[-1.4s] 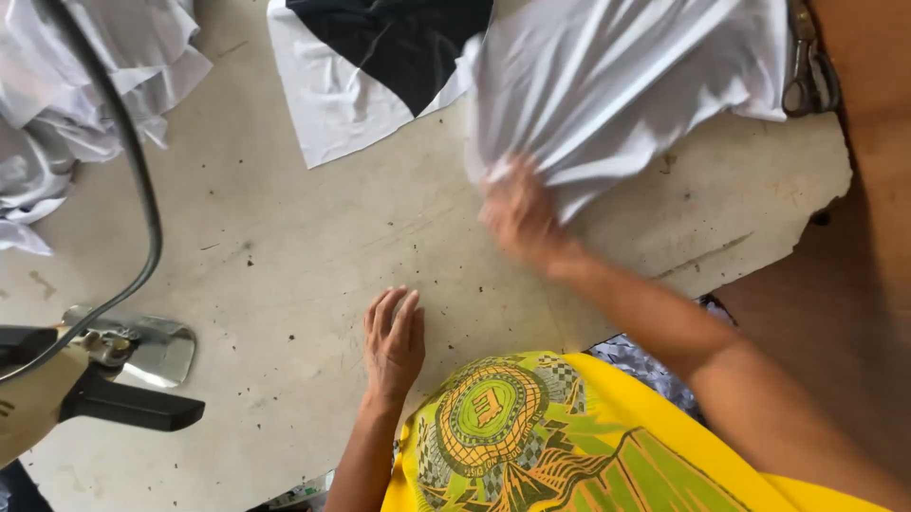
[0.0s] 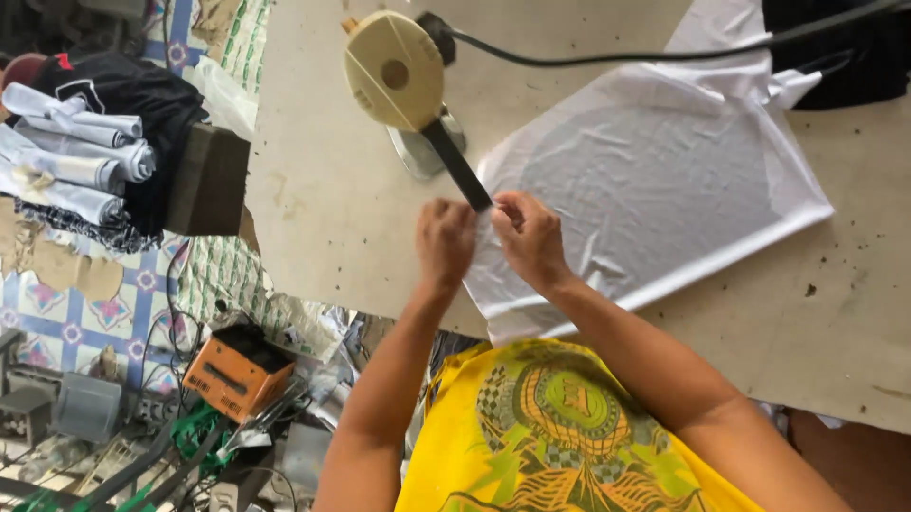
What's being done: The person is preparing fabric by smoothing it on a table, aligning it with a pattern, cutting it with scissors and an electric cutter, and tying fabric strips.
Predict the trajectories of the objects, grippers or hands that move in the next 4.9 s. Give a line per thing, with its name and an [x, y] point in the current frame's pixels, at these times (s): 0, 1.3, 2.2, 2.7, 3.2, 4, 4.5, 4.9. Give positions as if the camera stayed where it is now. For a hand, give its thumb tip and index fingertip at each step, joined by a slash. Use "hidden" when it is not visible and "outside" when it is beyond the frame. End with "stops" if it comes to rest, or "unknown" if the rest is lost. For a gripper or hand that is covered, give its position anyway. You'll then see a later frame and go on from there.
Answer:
white fabric sheet with black printed panels: [648, 192] [682, 247] [692, 241] [660, 108] [672, 241] [614, 192] [613, 214] [613, 287]
cream electric fabric cutter: [403, 85] [396, 61] [406, 18] stops
left hand: [474, 212]/[470, 212] [484, 119]/[462, 128] [484, 207]/[486, 192] outside [298, 311]/[309, 295] [412, 268]/[413, 259] [397, 277]/[395, 270] [357, 350]/[360, 340]
right hand: [493, 211]/[495, 203] [817, 298]/[815, 292] unknown

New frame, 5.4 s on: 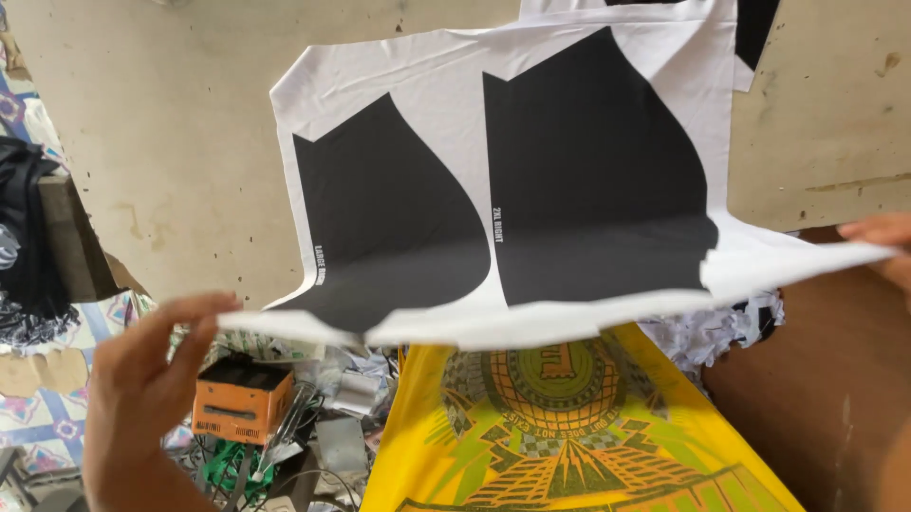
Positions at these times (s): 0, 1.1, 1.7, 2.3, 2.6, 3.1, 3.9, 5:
white fabric sheet with black printed panels: [512, 199] [512, 115] [505, 92] [505, 103] [527, 97] [494, 88] [472, 83] [496, 98]
left hand: [211, 322]/[232, 309] [361, 105]/[336, 79] [338, 85]/[309, 61] [479, 166]/[456, 93] [468, 168]/[438, 96] [309, 70]/[292, 68] [306, 69]/[314, 46] [373, 158]/[347, 88]
right hand: [856, 233]/[854, 230] outside [706, 5]/outside [609, 149]/[627, 86] [629, 144]/[643, 78] [508, 167]/[513, 124] [409, 237]/[395, 184] [585, 104]/[620, 57]

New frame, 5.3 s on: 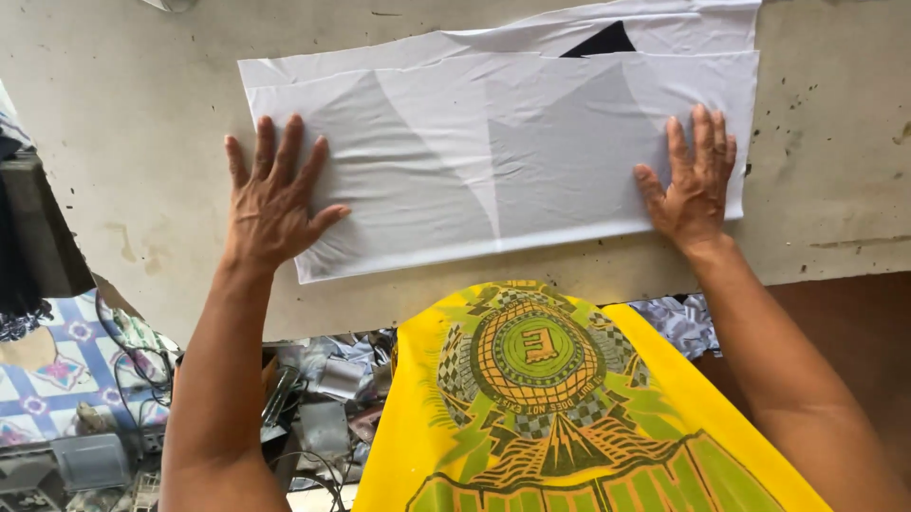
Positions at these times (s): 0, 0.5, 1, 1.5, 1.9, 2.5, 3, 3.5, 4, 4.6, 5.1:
white fabric sheet with black printed panels: [505, 149] [494, 161] [494, 161] [500, 157] [504, 135] [497, 124] [501, 114] [483, 123] [483, 123] [483, 123] [468, 137]
cream electric fabric cutter: [171, 4] [171, 4] [171, 4] [171, 4] [171, 4] [171, 4] [171, 4] outside outside [569, 355] [558, 310]
left hand: [353, 209]/[326, 140] [340, 234]/[321, 189] [306, 299]/[297, 293] [297, 284]/[295, 284] [242, 199]/[241, 202] [241, 145]/[239, 147] [231, 165]/[224, 152] [181, 153]/[166, 135] [187, 166]/[178, 141] [338, 213]/[346, 205] [453, 207]/[450, 198]
right hand: [635, 173]/[671, 124] [682, 37]/outside [683, 245]/[690, 234] [696, 234]/[698, 231] [726, 147]/[729, 150] [708, 101]/[708, 100] [680, 116]/[681, 105] outside [171, 131]/[187, 126] [525, 411]/[557, 384] [523, 361]/[536, 347]

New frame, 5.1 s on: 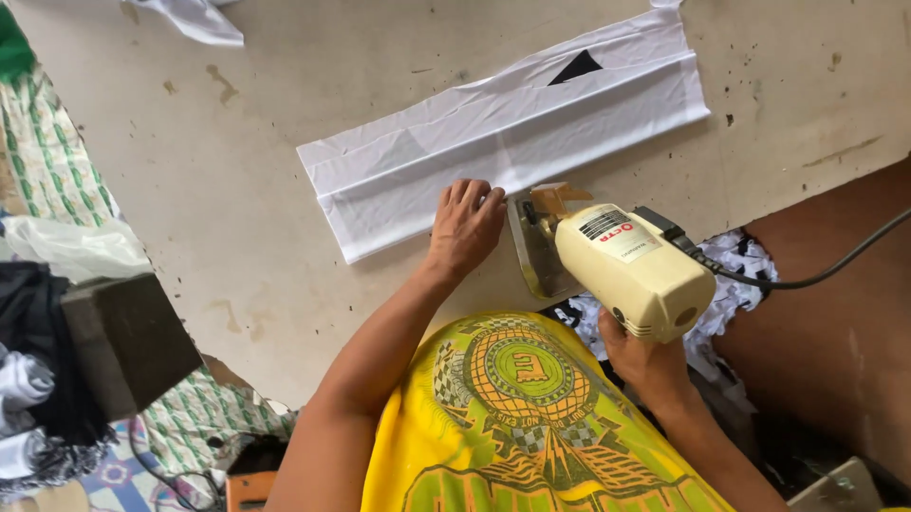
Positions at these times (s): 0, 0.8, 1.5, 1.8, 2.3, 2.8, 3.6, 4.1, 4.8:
white fabric sheet with black printed panels: [505, 139] [500, 142] [495, 142] [491, 141] [487, 145] [583, 100] stops
cream electric fabric cutter: [619, 266] [609, 242] [593, 209] [578, 188] [542, 144] [525, 40] [604, 223] [491, 260] [457, 266]
smaller white fabric piece: hidden hidden hidden hidden hidden [408, 169] [362, 118] [364, 128] [361, 127]
left hand: [500, 206]/[498, 197] [495, 203]/[499, 203] [497, 203]/[499, 203] [497, 203]/[498, 206] [501, 202]/[497, 205] [498, 198]/[498, 193] [269, 154]/[239, 139] [377, 242]/[366, 239] [374, 238]/[373, 244]
right hand: [604, 319]/[614, 300] [600, 300]/[621, 259] [579, 280]/[592, 256] [565, 258]/[574, 264] [547, 216]/[553, 241] [537, 137]/[542, 157] [659, 221]/[625, 235] [534, 303]/[534, 264] [504, 304]/[507, 256]

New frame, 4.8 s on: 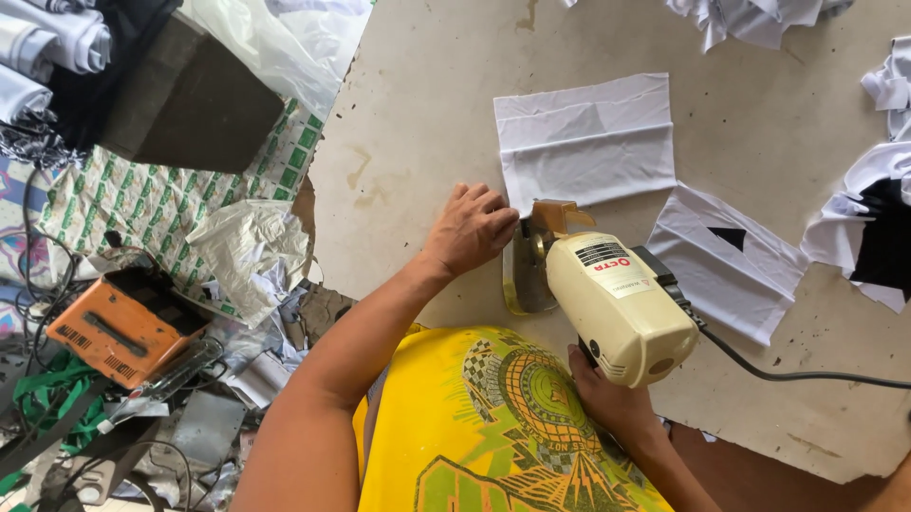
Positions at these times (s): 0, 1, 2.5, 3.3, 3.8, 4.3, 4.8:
white fabric sheet with black printed panels: [729, 260] [729, 260] [729, 260] [761, 298] [777, 306] [808, 340] [763, 326]
cream electric fabric cutter: [609, 302] [600, 234] [600, 112] stops
smaller white fabric piece: [587, 139] [588, 123] [645, 162] [603, 117] [733, 268] [727, 275] [717, 267]
narrow white fabric strip: hidden [512, 164] [520, 257] hidden hidden hidden hidden
left hand: [516, 219]/[508, 223] [518, 221]/[517, 217] [526, 303]/[523, 306] [634, 152]/[635, 144] [724, 344]/[744, 320] [727, 343]/[746, 336] [686, 328]/[690, 313]
right hand: [567, 354]/[593, 321] [561, 298]/[569, 320] [572, 280]/[567, 259] [724, 352]/[734, 337] [714, 347]/[720, 328] [807, 264]/[820, 251] [783, 274]/[778, 277]

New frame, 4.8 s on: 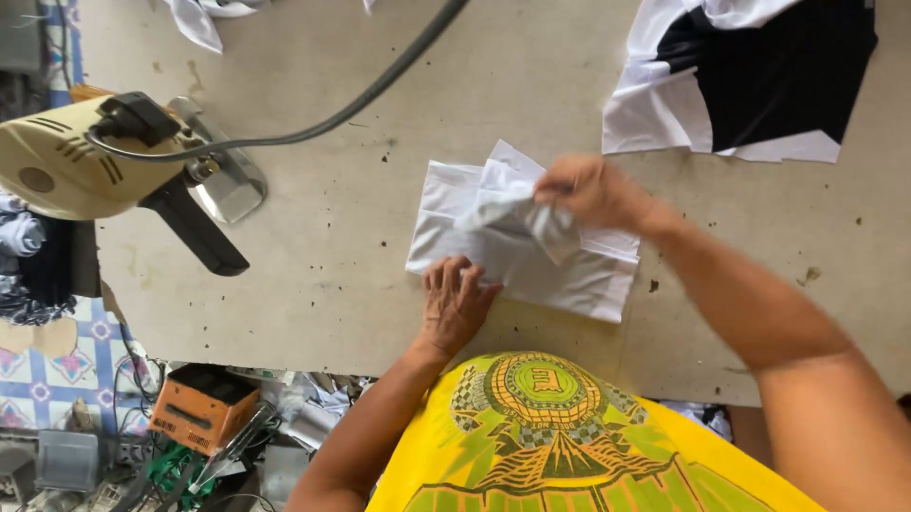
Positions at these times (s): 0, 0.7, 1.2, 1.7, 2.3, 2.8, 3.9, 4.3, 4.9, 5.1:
white fabric sheet with black printed panels: [548, 263] [523, 257] [525, 257] [539, 250] [540, 261] [534, 258] [619, 256] [633, 254] [398, 235] [379, 219]
cream electric fabric cutter: [107, 159] [107, 159] [107, 159] [107, 159] [107, 159] [122, 155] outside outside hidden hidden
smaller white fabric piece: [520, 210] [583, 151] [556, 136] outside outside outside outside outside hidden hidden
left hand: [498, 289]/[482, 274] [492, 299]/[476, 274] [491, 298]/[476, 273] [499, 297]/[486, 265] [317, 314]/[286, 319] [234, 239]/[214, 206] outside [563, 76]/[563, 38] [378, 296]/[364, 263] [369, 310]/[363, 283]
right hand: [542, 198]/[541, 203] [613, 93]/[605, 91] [507, 98]/[510, 117] outside [549, 288]/[538, 262] [506, 292]/[529, 253] [573, 291]/[604, 256] [567, 294]/[604, 255] [440, 297]/[442, 271] [386, 307]/[399, 295]

